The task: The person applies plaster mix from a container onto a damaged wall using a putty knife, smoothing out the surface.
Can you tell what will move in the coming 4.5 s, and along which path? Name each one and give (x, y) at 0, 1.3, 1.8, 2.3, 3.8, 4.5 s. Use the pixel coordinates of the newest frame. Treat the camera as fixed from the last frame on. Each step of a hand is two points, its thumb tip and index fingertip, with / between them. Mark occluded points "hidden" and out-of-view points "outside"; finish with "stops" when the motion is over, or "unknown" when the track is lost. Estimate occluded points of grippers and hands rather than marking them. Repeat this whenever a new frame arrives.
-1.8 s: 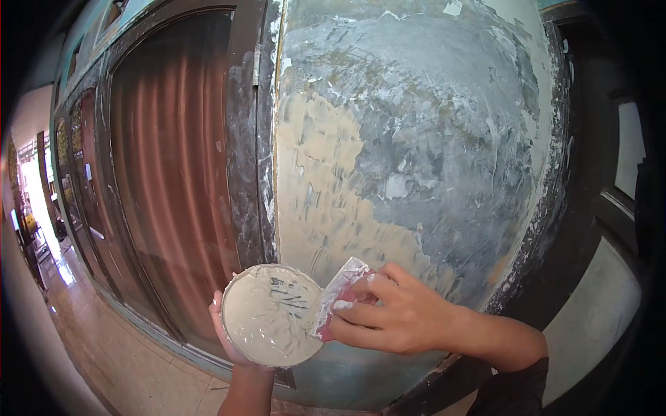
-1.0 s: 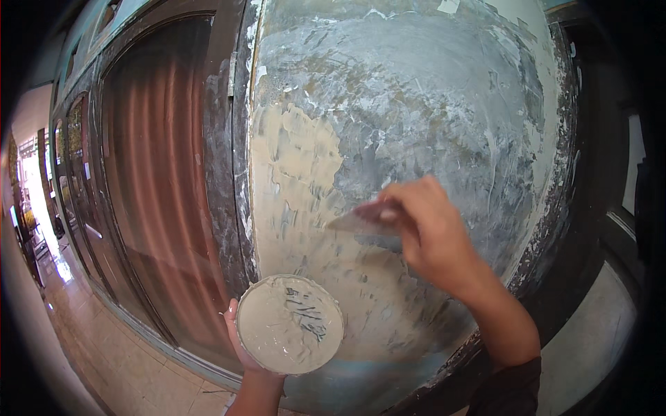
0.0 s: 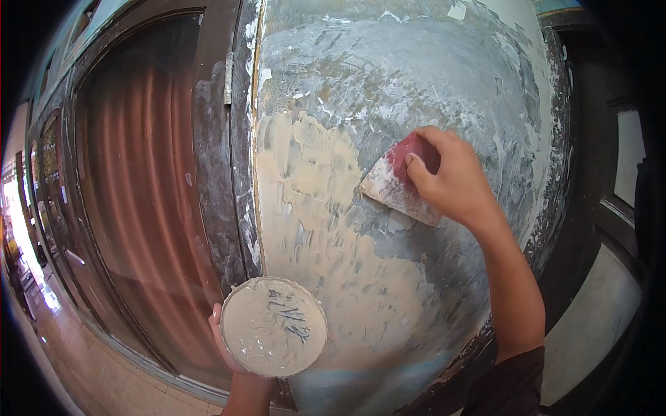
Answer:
round container of beige plaster: (274, 327) (266, 327) (267, 327) (266, 330) (260, 331) (257, 331)
red plastic putty knife: (402, 181) (400, 176) (403, 163) (403, 163) (397, 177) (397, 194)
left hand: (216, 305)/(261, 282) (209, 307)/(254, 283) (210, 305)/(255, 283) (206, 311)/(247, 287) (202, 311)/(240, 289) (202, 311)/(236, 288)
right hand: (412, 160)/(412, 142) (409, 153)/(418, 138) (412, 144)/(420, 129) (415, 145)/(419, 131) (408, 157)/(411, 139) (411, 172)/(415, 153)

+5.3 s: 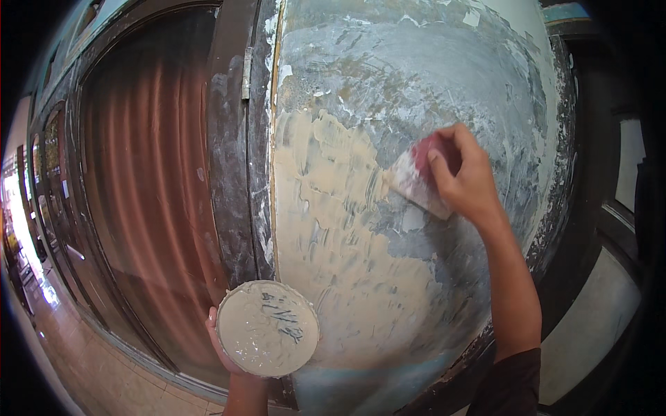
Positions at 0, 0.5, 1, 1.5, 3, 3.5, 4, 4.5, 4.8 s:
round container of beige plaster: (267, 329) (266, 330) (265, 331) (263, 332) (273, 336) (299, 340) (346, 352) stops
red plastic putty knife: (420, 175) (424, 156) (410, 178) (397, 192) (428, 170) (427, 225) (424, 310) (445, 311) (437, 325)
right hand: (433, 154)/(440, 139) (435, 141)/(439, 125) (426, 158)/(429, 141) (414, 169)/(419, 152) (441, 153)/(444, 135) (444, 194)/(442, 190) (420, 291)/(421, 283) (455, 345)/(445, 334) (451, 371)/(436, 362)

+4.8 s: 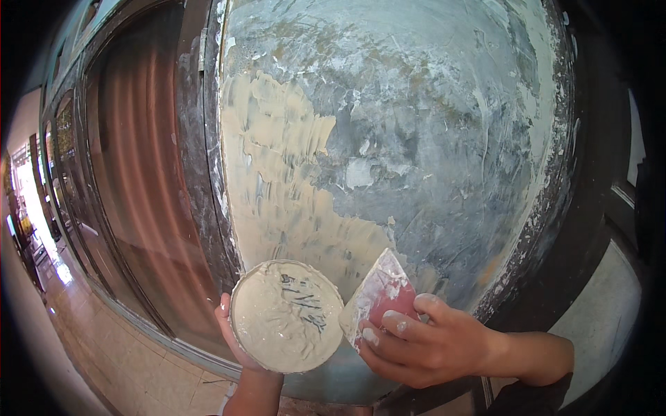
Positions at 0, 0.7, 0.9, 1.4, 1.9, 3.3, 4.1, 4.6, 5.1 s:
round container of beige plaster: (286, 316) (295, 315) (294, 315) (299, 315) (278, 311) (240, 290) (233, 291) stops
red plastic putty knife: (379, 300) (381, 307) (379, 312) (380, 307) (370, 192) (359, 166) (362, 153) (364, 156) (357, 171)
left hand: (223, 296)/(251, 278) (229, 294)/(269, 271) (226, 294)/(269, 270) (232, 293)/(278, 270) (214, 291)/(256, 267) (187, 269)/(223, 247) (178, 273)/(212, 248) (179, 272)/(216, 248) (178, 273)/(211, 250)
right hand: (391, 360)/(371, 344) (390, 355)/(372, 346) (387, 359)/(367, 349) (386, 346)/(368, 335) (382, 185)/(386, 162) (367, 150)/(376, 137) (367, 139)/(379, 127) (372, 140)/(382, 128) (364, 152)/(377, 143)

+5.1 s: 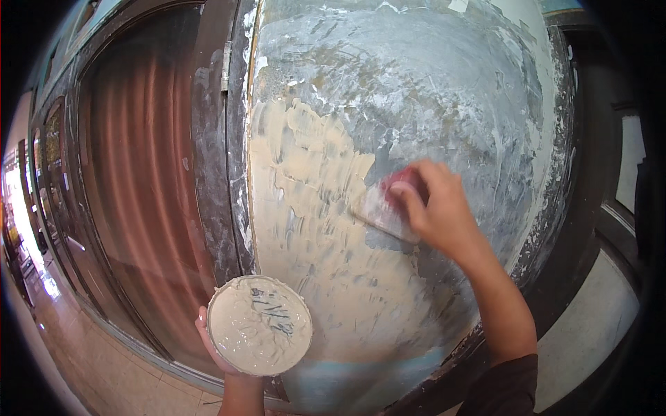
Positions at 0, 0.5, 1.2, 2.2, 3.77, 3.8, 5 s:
round container of beige plaster: (259, 326) (257, 325) (265, 320) (270, 316) (257, 321) stops
red plastic putty knife: (389, 205) (394, 219) (350, 283) (347, 298) (404, 229) stops
left hand: (200, 308)/(235, 283) (196, 307)/(230, 282) (202, 300)/(236, 276) (207, 296)/(250, 271) (194, 301)/(233, 277) stops
right hand: (397, 187)/(407, 178) (401, 198)/(407, 184) (376, 306)/(363, 292) (355, 342)/(341, 328) (417, 217)/(417, 197) (415, 218)/(415, 198) (416, 212)/(418, 195)

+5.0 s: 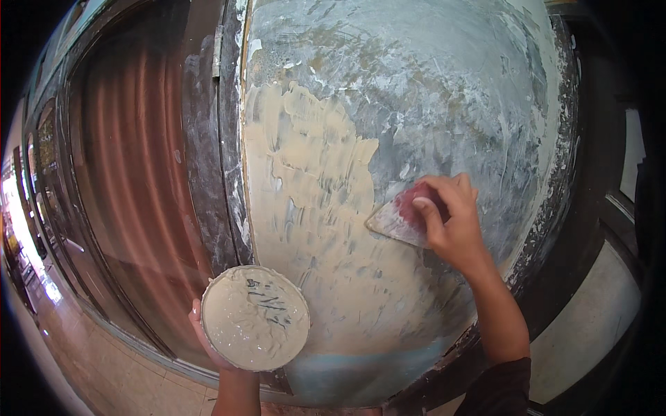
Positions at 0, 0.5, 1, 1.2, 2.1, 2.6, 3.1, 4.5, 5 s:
round container of beige plaster: (255, 318) (259, 316) (271, 304) (273, 304) (278, 312) (292, 320) (285, 320) (277, 318) (275, 319)
red plastic putty knife: (404, 216) (404, 216) (362, 295) (364, 302) (358, 302) (401, 245) (409, 227) (405, 229) (406, 217)
left hand: (192, 302)/(231, 276) (196, 298)/(236, 271) (198, 285)/(241, 254) (204, 284)/(247, 256) (211, 291)/(253, 264) (231, 294)/(277, 275) (221, 297)/(265, 274) (216, 297)/(260, 275) (213, 299)/(257, 277)
right hand: (419, 200)/(421, 183) (416, 200)/(419, 182) (376, 326)/(372, 322) (372, 340)/(363, 339) (369, 336)/(359, 338) (418, 247)/(422, 235) (421, 216)/(426, 200) (419, 212)/(424, 197) (421, 202)/(426, 186)

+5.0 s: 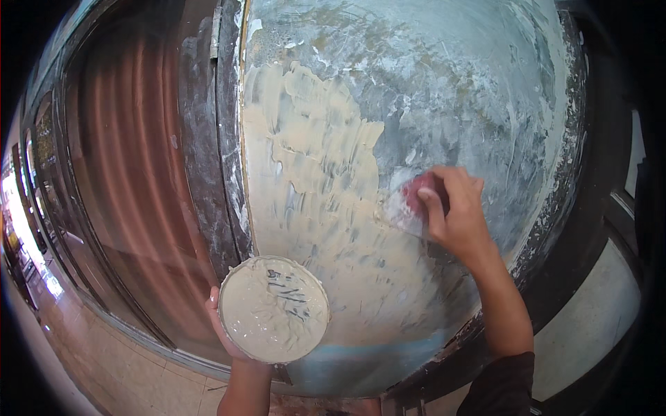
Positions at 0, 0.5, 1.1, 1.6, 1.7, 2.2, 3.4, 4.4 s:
round container of beige plaster: (274, 310) (271, 311) (265, 317) (259, 316) (259, 315) (260, 316) (318, 346) (295, 356)
red plastic putty knife: (409, 204) (415, 185) (415, 182) (417, 187) (412, 223) (409, 222) (400, 294) (388, 323)
left hand: (210, 290)/(254, 266) (206, 292)/(248, 265) (201, 297)/(239, 270) (199, 300)/(236, 274) (198, 301)/(236, 275) (202, 302)/(248, 276) (246, 337)/(307, 300) (214, 344)/(272, 295)
right hand: (424, 189)/(429, 172) (428, 170)/(435, 154) (433, 166)/(440, 149) (435, 174)/(441, 158) (427, 207)/(431, 189) (423, 206)/(427, 189) (420, 304)/(417, 288) (399, 372)/(377, 368)

